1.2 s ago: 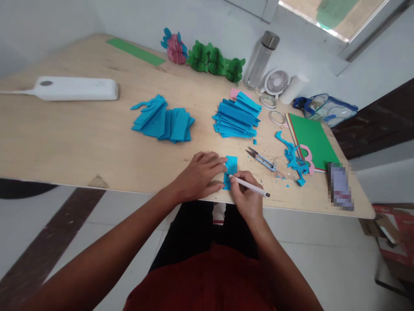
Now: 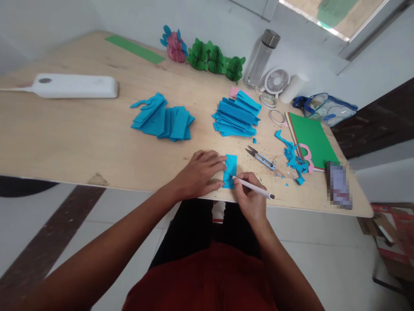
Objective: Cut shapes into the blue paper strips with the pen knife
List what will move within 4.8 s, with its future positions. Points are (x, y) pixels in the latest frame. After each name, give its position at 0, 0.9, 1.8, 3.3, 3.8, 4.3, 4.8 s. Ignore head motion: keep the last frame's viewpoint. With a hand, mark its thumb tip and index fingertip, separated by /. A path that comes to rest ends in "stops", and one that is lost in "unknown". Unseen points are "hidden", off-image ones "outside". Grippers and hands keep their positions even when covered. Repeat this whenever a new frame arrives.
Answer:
blue paper cut-out template: (228, 173) (228, 172) (228, 173) (229, 174) (228, 174) (228, 154) (228, 154)
left hand: (221, 183)/(224, 173) (221, 183)/(224, 173) (221, 184)/(225, 174) (222, 185)/(227, 169) (224, 188)/(224, 183) (221, 182)/(222, 181) (214, 171)/(216, 172)
right hand: (237, 180)/(236, 182) (236, 182)/(236, 184) (235, 183)/(235, 185) (249, 178)/(244, 169) (245, 180)/(239, 171) stops

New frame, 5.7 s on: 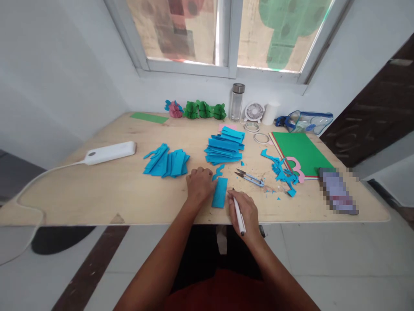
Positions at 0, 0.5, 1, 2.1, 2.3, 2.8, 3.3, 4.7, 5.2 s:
white pen: (238, 213) (238, 214) (238, 215) (264, 204) (264, 205) (264, 208) (268, 209) (278, 215) (276, 216)
folded blue paper strip: (220, 194) (220, 194) (220, 194) (220, 193) (221, 191) (160, 162) (172, 161) stops
blue paper cut-out template: (218, 172) (218, 169) (219, 173) (244, 188) (244, 189) (242, 192) (247, 192) (256, 194) (254, 195)
left hand: (215, 179)/(211, 177) (213, 175)/(212, 173) (210, 177)/(210, 178) (224, 204)/(222, 198) (218, 205)/(217, 202) (161, 165)/(163, 166) (228, 181)/(229, 179) (222, 148)/(221, 152) (219, 151)/(220, 155)
right hand: (232, 201)/(226, 193) (232, 202)/(226, 195) (232, 202)/(226, 195) (243, 188)/(242, 187) (244, 189)/(242, 189) (242, 191)/(243, 186) (247, 191)/(246, 187) (256, 195)/(253, 194) (254, 196)/(252, 195)

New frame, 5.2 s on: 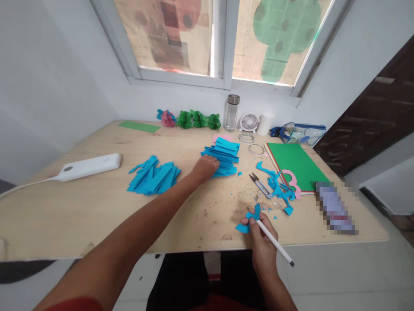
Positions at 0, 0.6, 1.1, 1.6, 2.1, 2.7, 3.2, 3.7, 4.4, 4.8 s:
white pen: (274, 242) (273, 241) (272, 241) (272, 241) (272, 241) (267, 235) (241, 221) (234, 227) (229, 226) (231, 236)
blue paper cut-out template: (250, 218) (248, 218) (248, 218) (248, 218) (247, 218) (241, 215) (223, 210) (222, 214) (219, 219) (219, 220)
folded blue paper strip: hidden hidden (215, 164) hidden hidden (215, 210) (219, 216) (220, 216) stops
right hand: (250, 219)/(247, 215) (249, 218)/(246, 216) (250, 218)/(246, 219) (248, 219)/(246, 216) (248, 219)/(246, 215) (242, 216)/(239, 215) (226, 213)/(223, 208) (228, 214)/(226, 204) (231, 219)/(228, 207) (233, 227)/(227, 214)

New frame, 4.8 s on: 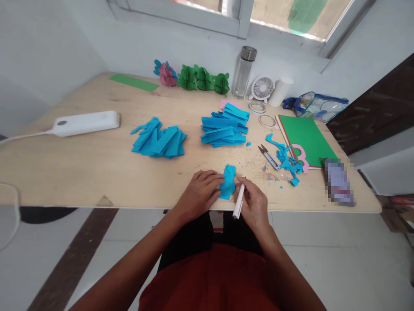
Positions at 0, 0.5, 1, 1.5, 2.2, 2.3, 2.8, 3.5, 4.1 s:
white pen: (239, 200) (233, 203) (229, 203) (229, 203) (236, 202) stops
left hand: (219, 191)/(226, 185) (219, 191)/(226, 184) (219, 190)/(226, 185) (219, 194)/(228, 190) (223, 197)/(232, 191) (224, 196)/(233, 189) (225, 197)/(233, 189) (224, 199)/(231, 191) (223, 200)/(230, 190)
right hand: (241, 192)/(236, 181) (239, 193)/(232, 181) (237, 193)/(229, 181) (236, 192)/(226, 182) (241, 193)/(232, 182) stops

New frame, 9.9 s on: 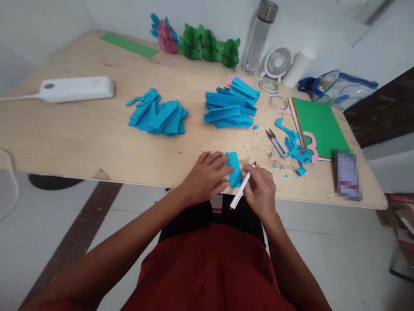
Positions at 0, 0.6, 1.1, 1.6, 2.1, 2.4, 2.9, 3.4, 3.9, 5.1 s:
white pen: (241, 187) (241, 191) (241, 190) (240, 189) (238, 190) (239, 189) (237, 191) (236, 193) stops
right hand: (247, 180)/(241, 167) (246, 181)/(238, 170) (245, 180)/(239, 170) (245, 180)/(238, 170) (245, 180)/(238, 171) (245, 180)/(238, 172) (245, 180)/(236, 172) (244, 181)/(236, 173) stops

